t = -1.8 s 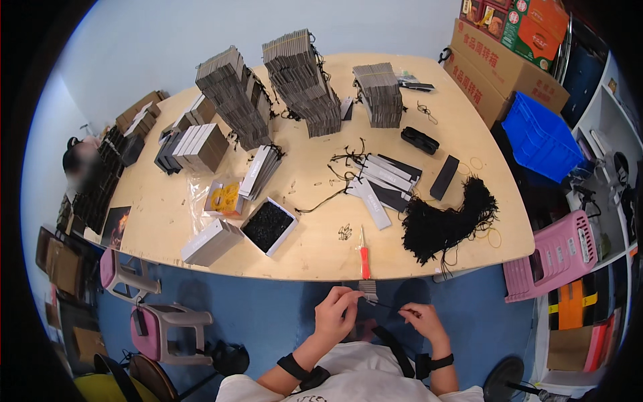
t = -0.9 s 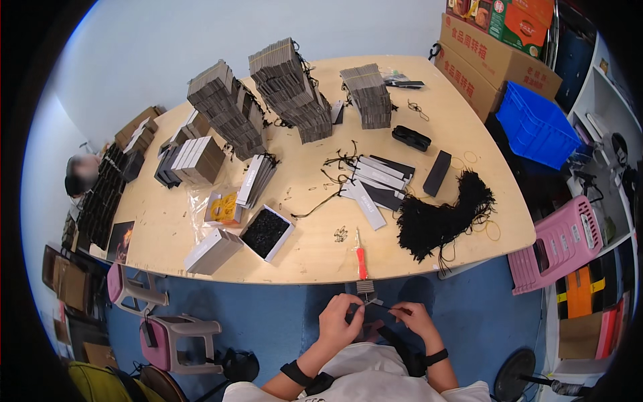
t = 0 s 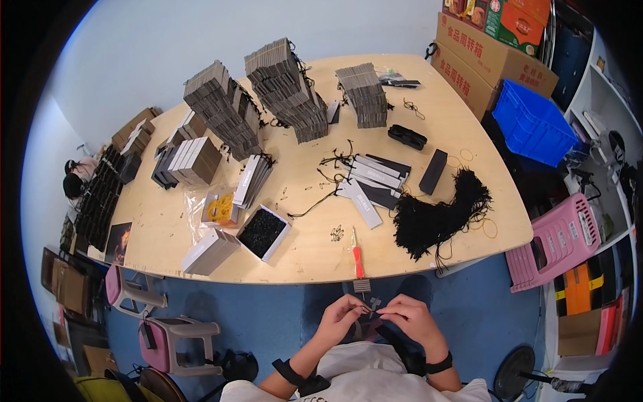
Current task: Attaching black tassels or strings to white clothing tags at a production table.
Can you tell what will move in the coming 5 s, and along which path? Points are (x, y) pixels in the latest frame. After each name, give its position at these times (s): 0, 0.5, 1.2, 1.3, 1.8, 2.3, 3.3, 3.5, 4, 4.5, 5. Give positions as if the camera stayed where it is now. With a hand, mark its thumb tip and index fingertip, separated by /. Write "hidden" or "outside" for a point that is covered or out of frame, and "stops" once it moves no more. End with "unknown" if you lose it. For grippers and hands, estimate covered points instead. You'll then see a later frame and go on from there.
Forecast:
white clothing tag: hidden hidden (378, 315) (381, 310) (387, 306) (392, 307) (361, 202) (363, 200) (351, 197) (355, 200) (357, 193)
black string: (370, 311) (382, 316) (352, 299) (352, 296) (358, 296) (338, 285) (328, 181) (327, 182) (313, 190) (318, 193) (322, 180)
white clothing tag: (364, 205) (364, 205) (364, 205) (364, 205) (364, 205) (364, 205) (364, 205) (354, 207) (346, 208) (354, 208) (351, 197)
left hand: (361, 309)/(363, 307) (375, 320)/(379, 315) (342, 293)/(335, 287) (339, 290)/(331, 283) (352, 300)/(353, 289) (320, 275)/(320, 270) (286, 253)/(284, 246) (291, 254)/(293, 249) (299, 256)/(302, 251) (303, 257)/(307, 253) (304, 258)/(308, 254)
right hand: (384, 315)/(384, 311) (379, 321)/(388, 313) (383, 327)/(379, 330) (386, 323)/(383, 326) (393, 317)/(386, 317) (403, 314)/(396, 314) (369, 222)/(379, 207) (369, 224)/(385, 209) (369, 217)/(376, 204) (379, 217)/(384, 202) (367, 217)/(361, 208)

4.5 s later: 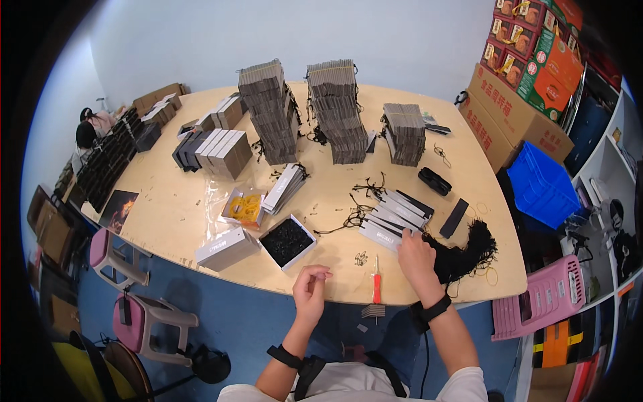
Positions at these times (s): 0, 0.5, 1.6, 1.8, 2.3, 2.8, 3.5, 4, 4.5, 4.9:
white clothing tag: (382, 230) (384, 224) (392, 223) stops
black string: (354, 217) (360, 206) stops
white clothing tag: (378, 237) (376, 226) (388, 229) (388, 229) hidden hidden hidden hidden hidden hidden
black string: hidden hidden hidden (439, 241) (417, 263) (393, 275) (377, 262) (370, 265) stops
left hand: (323, 274)/(327, 271) (323, 275)/(328, 272) (354, 259)/(351, 257) (352, 262)/(348, 262) (355, 264)/(353, 256) (354, 263)/(349, 262) (352, 261)/(349, 256) (354, 264)/(351, 259) (359, 268)/(361, 263) (362, 269)/(363, 264)
right hand: (397, 250)/(405, 236) (385, 247)/(381, 238) (438, 249)/(442, 248) (441, 239)/(446, 239) (420, 260)/(423, 258) (395, 271)/(407, 272) (380, 262)/(380, 256) (375, 265)/(373, 263) stops

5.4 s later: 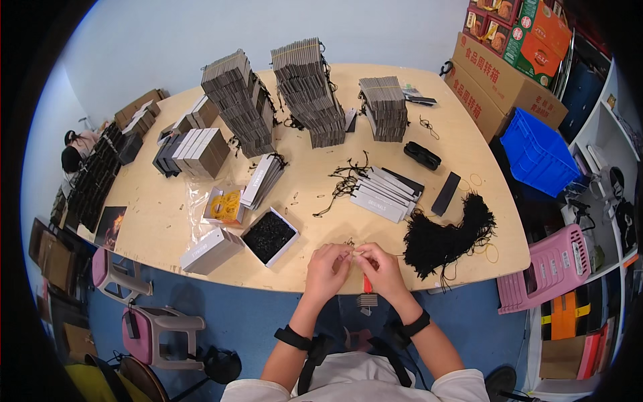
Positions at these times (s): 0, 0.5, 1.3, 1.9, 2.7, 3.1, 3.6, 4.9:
black string: (354, 254) (354, 258) (370, 256) (385, 290) (389, 297) (393, 296) (390, 303) (392, 304)
small black safety pin: (351, 253) (351, 256) (367, 256) (380, 286) hidden hidden hidden hidden
left hand: (350, 258)/(351, 251) (352, 256)/(348, 250) (370, 259)/(369, 260) (379, 291)/(378, 287) (382, 301)/(382, 297) (381, 299)/(383, 300) (381, 301)/(381, 302) (386, 312)/(387, 307)
right hand: (358, 258)/(358, 252) (360, 257)/(358, 256) (373, 257)/(372, 252) (398, 291)/(396, 283) (395, 299)/(396, 297) (399, 302)/(400, 293) (395, 305)/(399, 299) (398, 306)/(399, 301)

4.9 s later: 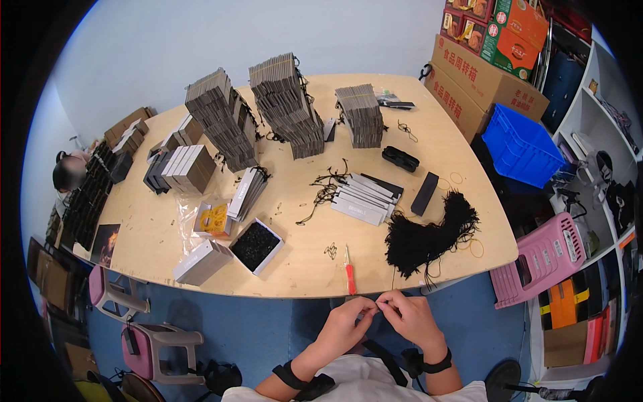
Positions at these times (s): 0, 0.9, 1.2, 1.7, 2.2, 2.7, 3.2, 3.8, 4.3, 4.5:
black string: (377, 304) (388, 304) (386, 302) (391, 304) (415, 304) (415, 289) (422, 298) (374, 304) (381, 307) (381, 308)
left hand: (371, 312)/(372, 307) (382, 309)/(386, 304) (377, 309)/(380, 302) (378, 310)/(380, 305) (352, 296)/(351, 293) (351, 299)/(351, 295) (346, 302)/(347, 299) (368, 309)/(369, 304) (375, 313)/(375, 306) (376, 315)/(377, 309)
right hand: (382, 305)/(383, 301) (391, 301)/(389, 297) (391, 303)/(390, 299) (400, 305)/(400, 299) (466, 316)/(468, 312) (483, 283)/(477, 283) (514, 277)/(508, 274) (380, 309)/(379, 305) (378, 310)/(386, 306) (377, 311)/(386, 305)

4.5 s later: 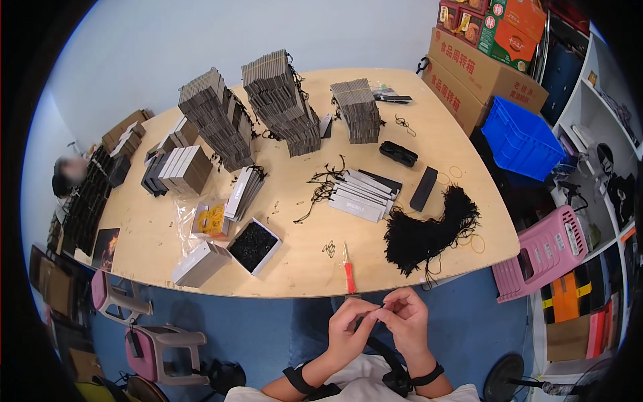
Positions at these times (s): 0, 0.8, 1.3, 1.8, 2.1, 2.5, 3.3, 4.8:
left hand: (376, 314)/(377, 308) (376, 321)/(377, 319) (376, 321)/(379, 316) (373, 315)/(373, 309) (372, 316)/(372, 314) (362, 308)/(367, 309) (373, 314)/(374, 320) (367, 310)/(364, 307)
right hand: (376, 310)/(386, 304) (381, 321)/(386, 317) (385, 320)/(391, 315) (386, 311)/(387, 310) (390, 305)/(389, 305) (385, 305)/(387, 304) (379, 315)/(383, 312) (376, 314)/(378, 311)

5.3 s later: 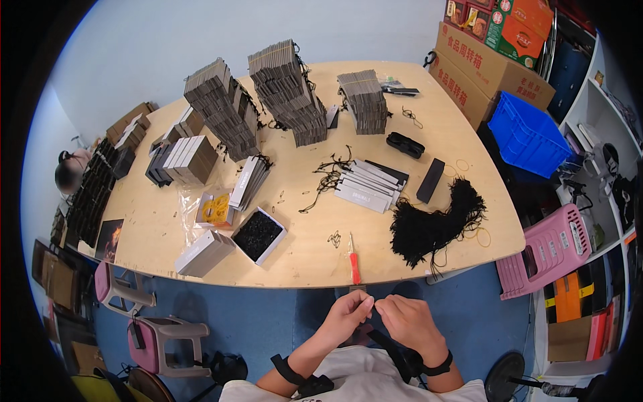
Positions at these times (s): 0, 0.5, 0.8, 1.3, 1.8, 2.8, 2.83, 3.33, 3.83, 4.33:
black string: (374, 305) (375, 303) (374, 302) (375, 299) (379, 308) (380, 311) (380, 311) (382, 311) stops
right hand: (384, 312)/(384, 308) (385, 312)/(384, 307) (385, 308)/(383, 302) (382, 308)/(381, 301) (384, 312)/(387, 306) (380, 319)/(382, 308) (380, 319)/(383, 309) (387, 315)/(385, 311) (378, 320)/(380, 307) (392, 321)/(395, 319)

